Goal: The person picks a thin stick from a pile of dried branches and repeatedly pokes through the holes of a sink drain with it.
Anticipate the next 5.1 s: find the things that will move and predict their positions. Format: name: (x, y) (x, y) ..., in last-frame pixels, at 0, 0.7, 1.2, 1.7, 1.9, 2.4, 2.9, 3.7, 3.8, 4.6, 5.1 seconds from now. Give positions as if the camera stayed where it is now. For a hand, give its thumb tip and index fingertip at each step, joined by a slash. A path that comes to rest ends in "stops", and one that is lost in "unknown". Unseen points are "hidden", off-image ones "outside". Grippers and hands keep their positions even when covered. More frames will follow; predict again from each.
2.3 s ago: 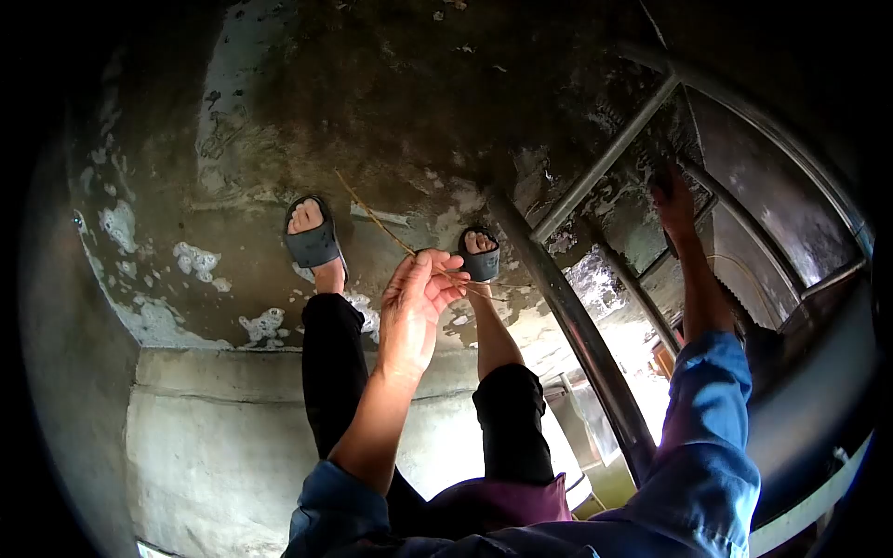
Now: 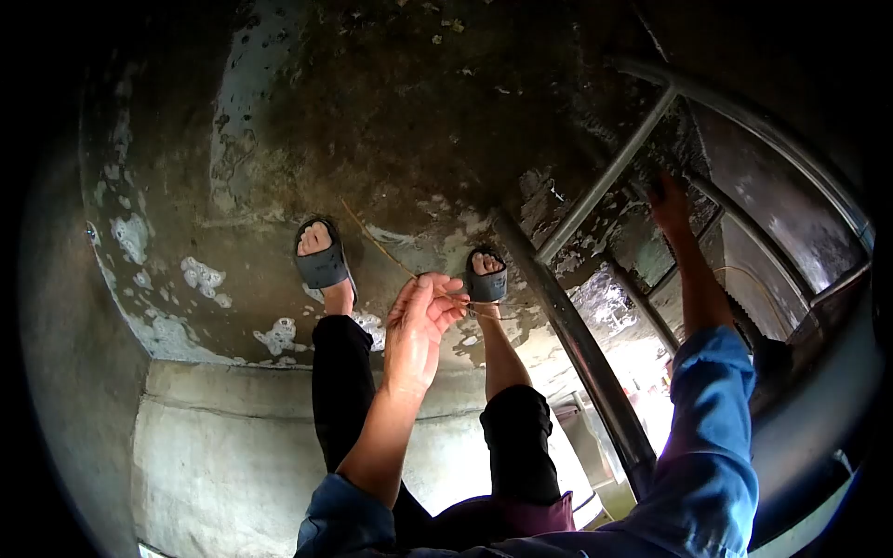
thin dried stick: hidden (412, 275) (411, 273) (407, 270) (412, 271) (407, 273) (393, 270) (392, 274) (399, 275) stops
dark corrugated drain hose: (667, 243) (666, 246) (663, 247) (673, 246) (685, 258) (685, 249) (686, 268) (683, 251) (681, 250) (684, 251) (667, 231)
right hand: (647, 187)/(657, 164) (646, 190)/(655, 167) (645, 187)/(656, 166) (654, 186)/(665, 162) (673, 196)/(680, 174) (668, 185)/(682, 164) (677, 241)/(674, 205) (662, 200)/(664, 169) (666, 198)/(669, 169) (665, 191)/(669, 161) (647, 179)/(657, 149)

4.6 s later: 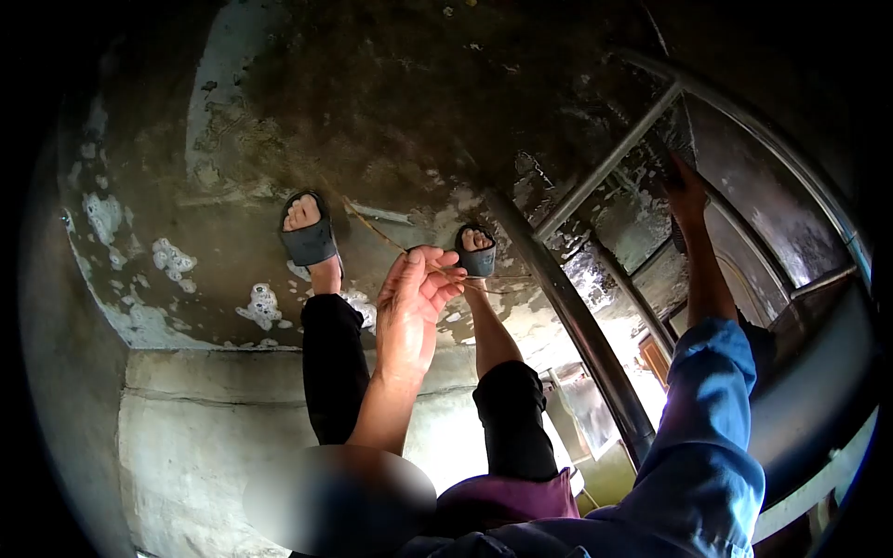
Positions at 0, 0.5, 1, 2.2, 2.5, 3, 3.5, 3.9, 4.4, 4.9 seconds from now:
thin dried stick: (406, 251) (411, 251) (411, 250) (534, 503) (550, 533) (575, 459) (672, 493) (702, 506) (760, 405) (760, 381)
dark corrugated drain hose: (677, 237) (662, 217) (676, 220) hidden hidden hidden hidden hidden hidden hidden
left hand: (415, 258)/(438, 254) (421, 258)/(444, 254) (425, 258)/(444, 250) (361, 522)/(328, 493) (349, 557)/(306, 514) outside/(354, 524) outside (442, 546)/(431, 532) (441, 534)/(429, 520) (472, 512)/(463, 502)
right hand: (661, 179)/(666, 151) (643, 166)/(655, 138) (466, 244)/(461, 233) (575, 526)/(567, 499) (572, 544)/(566, 527) (571, 476)/(558, 471) (662, 509)/(657, 500) (704, 512)/(702, 509) (762, 412)/(755, 405) (765, 386)/(759, 380)

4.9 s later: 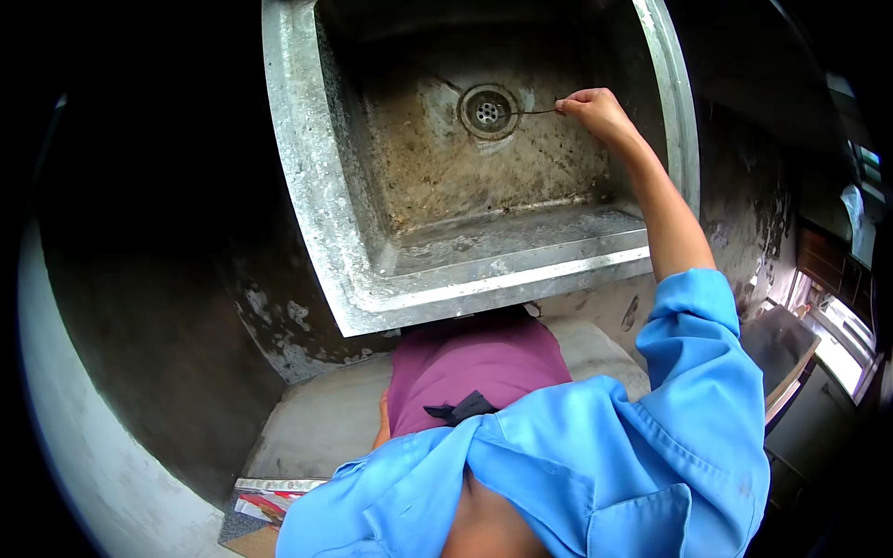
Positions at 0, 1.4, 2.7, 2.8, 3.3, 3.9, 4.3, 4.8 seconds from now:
thin dried stick: (537, 112) (529, 119) (529, 103) (530, 104) (541, 118) (524, 138) (569, 124) (615, 140)
right hand: (556, 104)/(562, 110) (551, 112)/(557, 115) (550, 94)/(554, 101) (552, 96)/(555, 107) (564, 116)/(566, 124) (544, 138)/(545, 141) (598, 136)/(595, 143) (651, 164)/(642, 169)

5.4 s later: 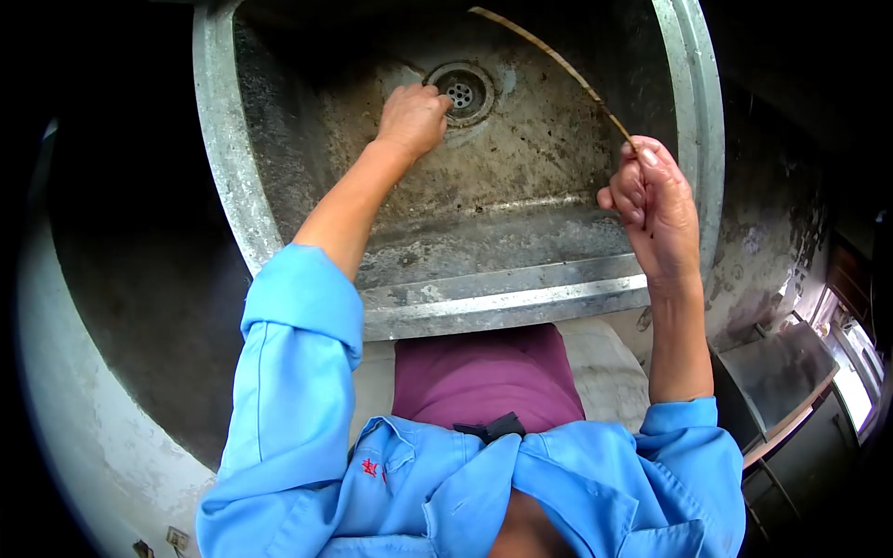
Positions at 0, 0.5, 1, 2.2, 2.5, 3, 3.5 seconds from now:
thin dried stick: (582, 82) (639, 117) (548, 113) (477, 89) (483, 73) (480, 71) (473, 109)
left hand: (438, 116)/(445, 104) (448, 114)/(449, 114) (190, 301)/(178, 288) (358, 377)/(354, 368) (361, 380)/(358, 371) (367, 377)/(366, 367) (376, 374)/(369, 367)
right hand: (645, 152)/(620, 150) (694, 200)/(664, 195) (592, 122)/(593, 132) (496, 82)/(517, 89) (503, 68)/(523, 77) (498, 65)/(520, 77) (496, 103)/(515, 103)

